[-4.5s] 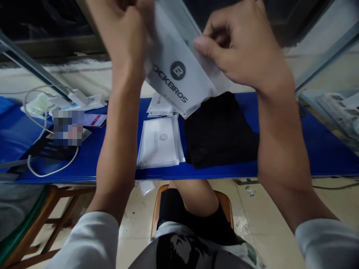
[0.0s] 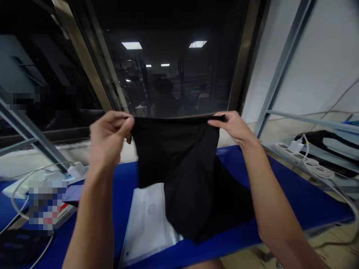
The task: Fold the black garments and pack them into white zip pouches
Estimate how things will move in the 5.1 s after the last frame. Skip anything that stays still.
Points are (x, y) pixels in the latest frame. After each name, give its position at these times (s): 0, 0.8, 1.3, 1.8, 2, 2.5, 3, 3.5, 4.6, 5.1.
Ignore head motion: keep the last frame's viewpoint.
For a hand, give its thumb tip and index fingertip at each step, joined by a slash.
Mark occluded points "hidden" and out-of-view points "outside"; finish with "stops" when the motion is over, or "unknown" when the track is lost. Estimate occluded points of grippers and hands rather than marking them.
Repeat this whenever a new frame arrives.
white ROCKBROS zip pouch: (156, 159) (156, 159) (156, 159) (156, 159) (156, 159) (156, 159) (152, 164) (168, 144) (139, 148) (157, 152)
black garment: (181, 170) (209, 196) (207, 191) (207, 192) (207, 192) (212, 195) (204, 191) stops
left hand: (136, 118)/(131, 116) (182, 171)/(183, 170) (191, 177)/(188, 173) (184, 174)/(190, 165) (183, 173)/(190, 164) (172, 158)/(176, 156) (154, 161)/(146, 160) (161, 138)/(149, 119) (113, 114)/(117, 119) (135, 117)/(138, 120)
right hand: (208, 121)/(209, 121) (223, 140)/(216, 138) (207, 143)/(205, 141) (236, 188)/(228, 176) (250, 185)/(242, 183) (205, 152)/(199, 152) (187, 163)/(188, 152) (176, 123)/(177, 114) (162, 137)/(157, 138) (164, 132)/(165, 133)

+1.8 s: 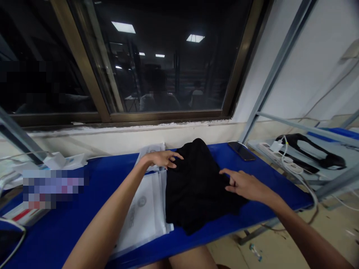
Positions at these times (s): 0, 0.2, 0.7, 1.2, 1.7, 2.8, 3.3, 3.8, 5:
white ROCKBROS zip pouch: (150, 152) (150, 152) (150, 152) (146, 158) (166, 137) (137, 138) (156, 144) (134, 208) (136, 211)
black garment: (199, 185) (199, 185) (206, 189) (200, 184) stops
black garment: hidden hidden hidden hidden hidden hidden (165, 123) (212, 94) (163, 145)
left hand: (178, 169)/(184, 160) (177, 168)/(184, 159) (166, 153)/(170, 151) (146, 155)/(138, 154) (157, 131)/(145, 111) (105, 100)/(110, 107) (131, 106)/(134, 110) (148, 165)/(147, 167) (119, 108)/(116, 113)
right hand: (226, 182)/(219, 171) (239, 179)/(231, 178) (199, 148)/(192, 148) (180, 158)/(182, 148) (173, 117)/(174, 108) (160, 129)/(155, 130) (162, 124)/(162, 125) (219, 92)/(204, 102) (185, 134)/(185, 136)

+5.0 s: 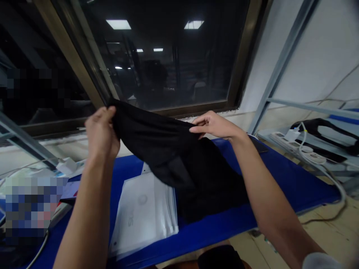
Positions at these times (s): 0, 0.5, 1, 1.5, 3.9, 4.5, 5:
white ROCKBROS zip pouch: (141, 211) (141, 211) (141, 211) (141, 211) (141, 211) (147, 199) (144, 183)
stack of white zip pouches: (146, 213) (146, 213) (146, 213) (146, 213) (146, 213) (149, 201) (145, 184)
black garment: (163, 146) (201, 129) (212, 182) (212, 178) (212, 173) stops
left hand: (116, 109)/(113, 115) (163, 145)/(167, 140) (175, 180)/(180, 178) (176, 162)/(178, 158) (96, 257)/(99, 243) (142, 201)/(137, 190) (130, 197)/(124, 182)
right hand: (187, 131)/(188, 133) (249, 125)/(236, 124) (216, 147)/(210, 144) (214, 136)/(209, 134) outside (162, 200)/(168, 177) (161, 184)/(162, 165)

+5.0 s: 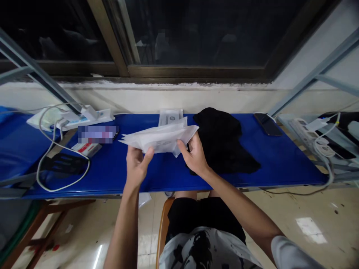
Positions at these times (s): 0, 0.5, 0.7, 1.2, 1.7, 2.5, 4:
white ROCKBROS zip pouch: (158, 139) (161, 154) (164, 158) (164, 159) (164, 159) (164, 159) hidden
white ROCKBROS zip pouch: (171, 117) (171, 117) (171, 117) (171, 117) (171, 105) (231, 176) (161, 152)
stack of white zip pouches: (159, 140) (163, 156) (166, 161) stops
left hand: (153, 147)/(144, 135) (153, 152)/(145, 143) (155, 154)/(147, 144) (153, 125)/(151, 122) (163, 104)/(159, 104) (212, 119)/(210, 123) (156, 138)/(146, 134)
right hand: (178, 142)/(180, 127) (181, 156)/(176, 145) (169, 170)/(164, 158) (177, 125)/(175, 130) (182, 94)/(184, 92) (232, 145)/(232, 155) (280, 134)/(266, 131)

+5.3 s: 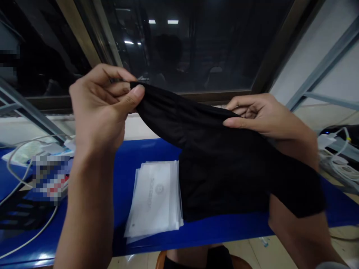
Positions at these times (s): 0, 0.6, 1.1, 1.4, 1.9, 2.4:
black garment: (224, 146) (221, 84) (324, 254) (318, 42) (240, 199) (223, 185)
left hand: (158, 91)/(141, 89) outside (192, 71)/(177, 62) unknown

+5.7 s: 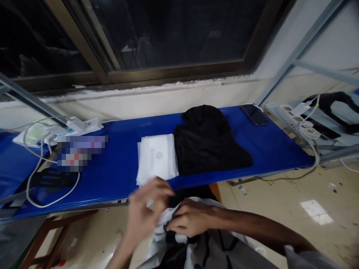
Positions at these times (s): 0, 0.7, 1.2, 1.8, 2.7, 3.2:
white ROCKBROS zip pouch: (156, 158) (152, 167) (153, 162) stops
stack of white zip pouches: (158, 159) (154, 168) (154, 163) stops
left hand: (167, 197)/(175, 198) (139, 164)/(133, 152) (145, 151)/(139, 141) (188, 108)/(188, 107) (189, 132)/(189, 127) (183, 124)/(183, 122)

